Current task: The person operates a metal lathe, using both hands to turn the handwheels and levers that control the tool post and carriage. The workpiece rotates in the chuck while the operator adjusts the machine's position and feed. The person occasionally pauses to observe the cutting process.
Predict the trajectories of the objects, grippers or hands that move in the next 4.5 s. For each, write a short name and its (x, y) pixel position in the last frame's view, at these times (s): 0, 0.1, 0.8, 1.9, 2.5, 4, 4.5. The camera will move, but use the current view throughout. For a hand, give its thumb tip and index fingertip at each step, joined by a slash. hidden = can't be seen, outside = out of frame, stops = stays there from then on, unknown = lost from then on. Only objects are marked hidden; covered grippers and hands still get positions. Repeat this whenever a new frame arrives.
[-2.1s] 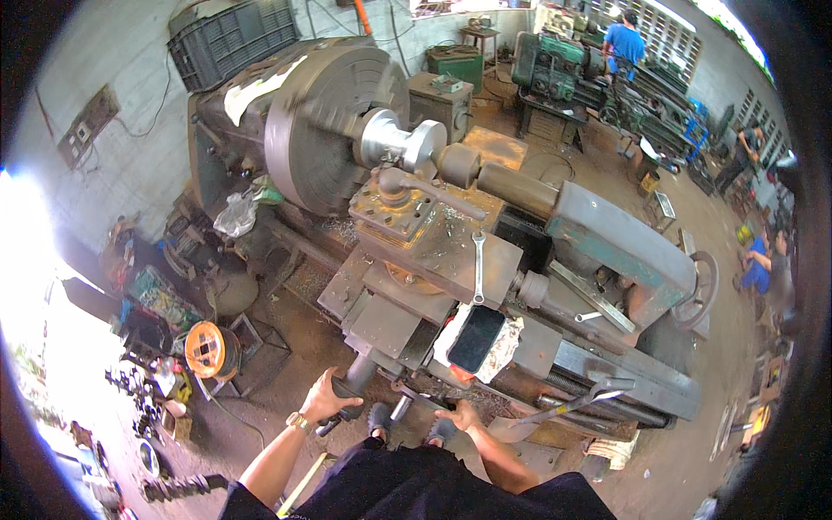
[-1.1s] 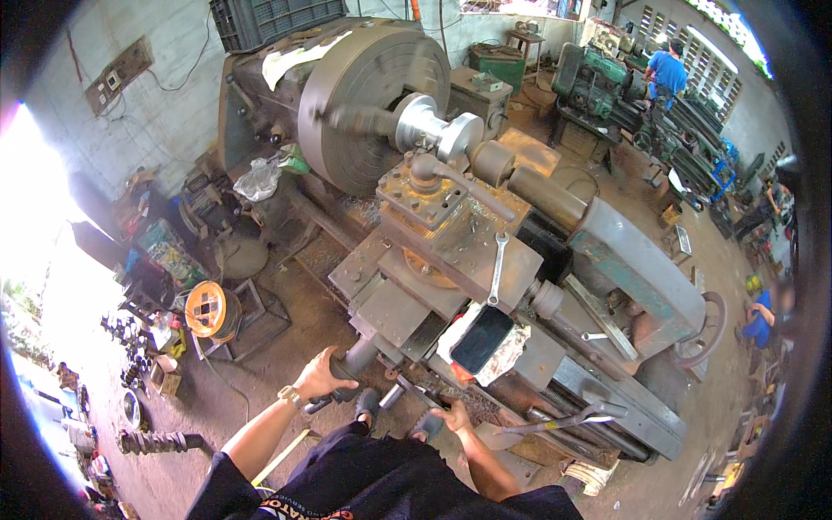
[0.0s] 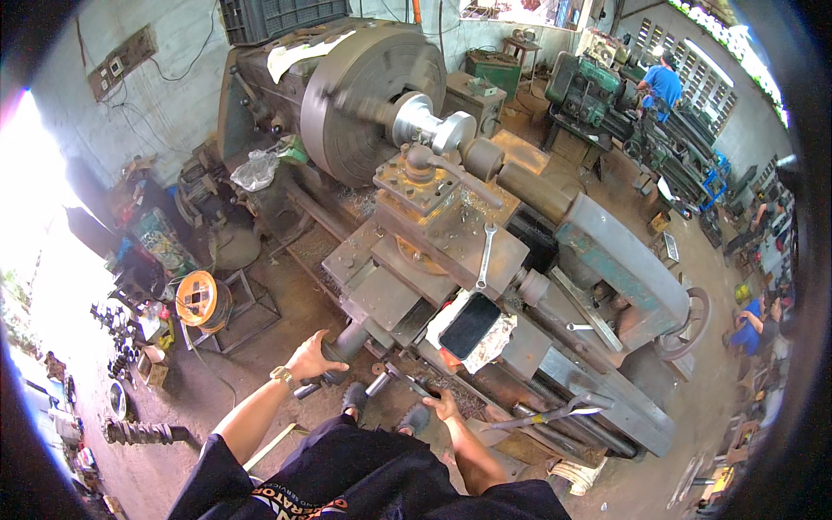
right hand: (422, 400)/(423, 389) (422, 399)/(424, 389) (395, 373)/(415, 367) (408, 384)/(428, 397) (407, 383)/(427, 397) (413, 390)/(425, 393) (413, 390)/(423, 392)

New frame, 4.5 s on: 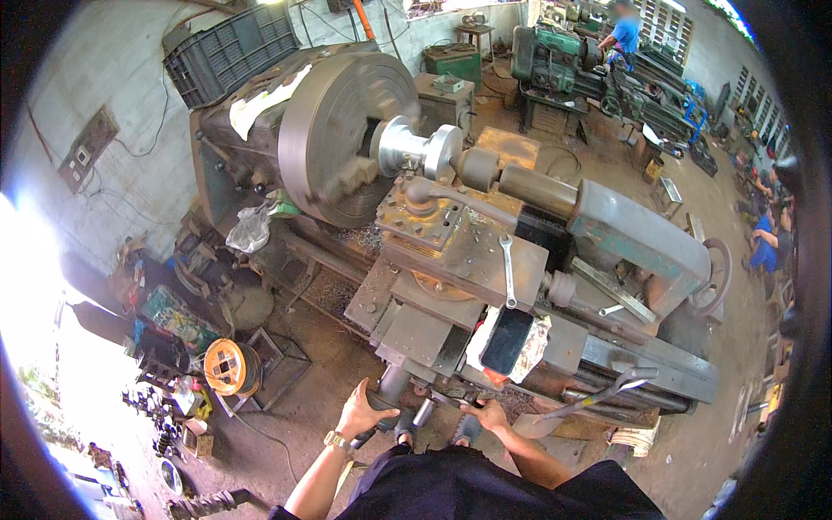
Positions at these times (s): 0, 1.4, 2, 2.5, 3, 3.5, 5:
cross-slide handwheel with round dial: (381, 409) (418, 374) (364, 397) (369, 402) (365, 398) (362, 409) (384, 410)
left hand: (398, 413)/(364, 379) (381, 407)/(368, 378) (370, 403)/(353, 371) (379, 406)/(361, 373) (373, 404)/(356, 371) (383, 408)/(354, 373) (399, 412)/(362, 378)

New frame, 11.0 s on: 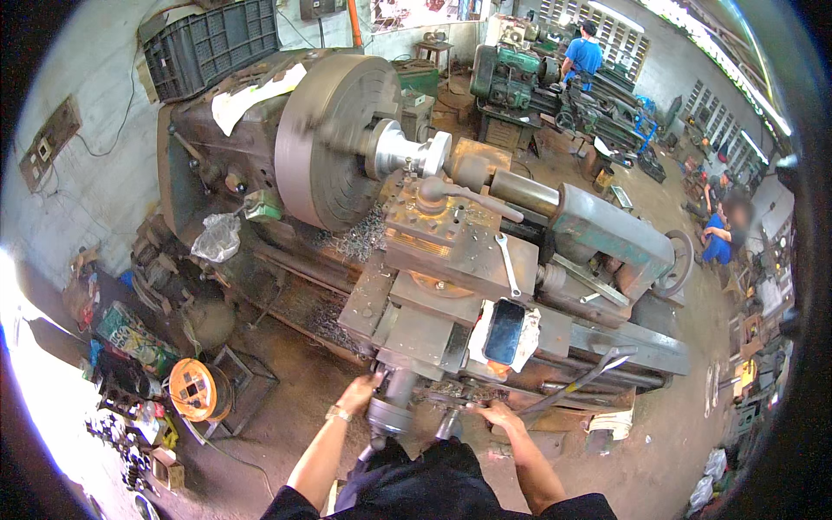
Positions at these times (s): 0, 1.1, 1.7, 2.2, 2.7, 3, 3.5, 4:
left hand: (381, 375)/(384, 383) (394, 370)/(394, 382) (397, 380)/(395, 383) (393, 380)/(394, 382) (378, 379)/(373, 384) (407, 428)/(368, 397) (405, 423)/(363, 400) (404, 422)/(362, 410)

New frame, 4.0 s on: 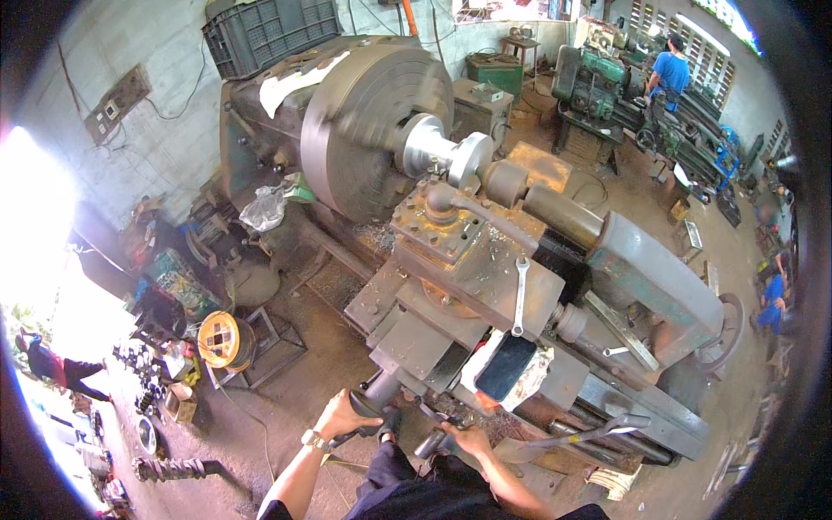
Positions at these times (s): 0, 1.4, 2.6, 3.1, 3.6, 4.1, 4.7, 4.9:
cross-slide handwheel with round dial: (365, 408) (373, 419) (362, 419) (358, 423) (350, 427) (356, 427) (358, 418) (358, 417)
left hand: (380, 423)/(349, 398) (341, 444)/(346, 429) (336, 425)/(328, 428) stops
right hand: (443, 427)/(457, 430) (465, 430)/(470, 437) (490, 430)/(481, 431) (444, 431)/(428, 427) (426, 446)/(423, 441) (448, 447)/(447, 452) (432, 447)/(430, 447) (401, 417)/(403, 421)

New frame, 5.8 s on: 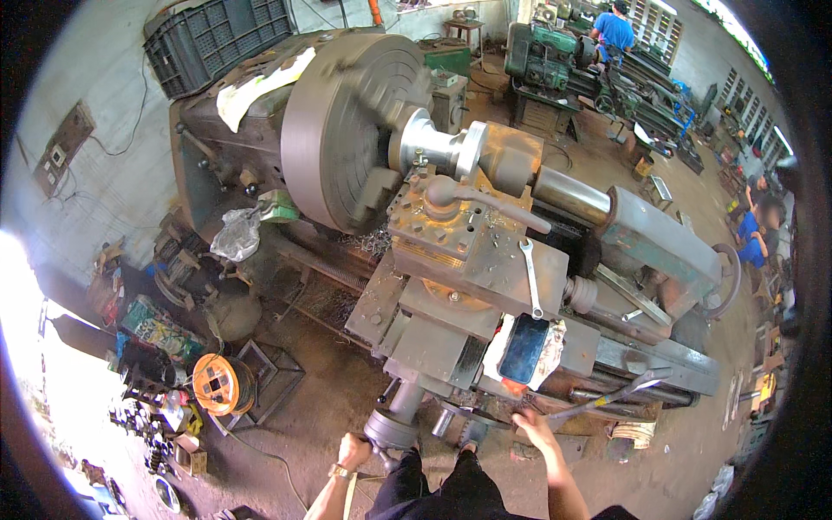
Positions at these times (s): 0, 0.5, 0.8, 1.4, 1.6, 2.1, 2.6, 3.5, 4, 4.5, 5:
left hand: (373, 441)/(368, 443) (415, 469)/(402, 471) (414, 469)/(399, 470) (415, 450)/(398, 458) (413, 451)/(398, 457) (398, 443)/(385, 444) (379, 447)/(377, 447) (384, 428)/(389, 429) (391, 438)/(390, 426) (387, 432)/(388, 418) (382, 431)/(383, 422)
right hand: (511, 421)/(510, 416) (475, 423)/(483, 408) (464, 420)/(483, 415) (447, 411)/(473, 404) (458, 422)/(465, 403) (462, 419)/(479, 412) (466, 419)/(483, 412) (465, 421)/(484, 411) (467, 422)/(484, 410) (474, 425)/(481, 410) (468, 421)/(480, 413)

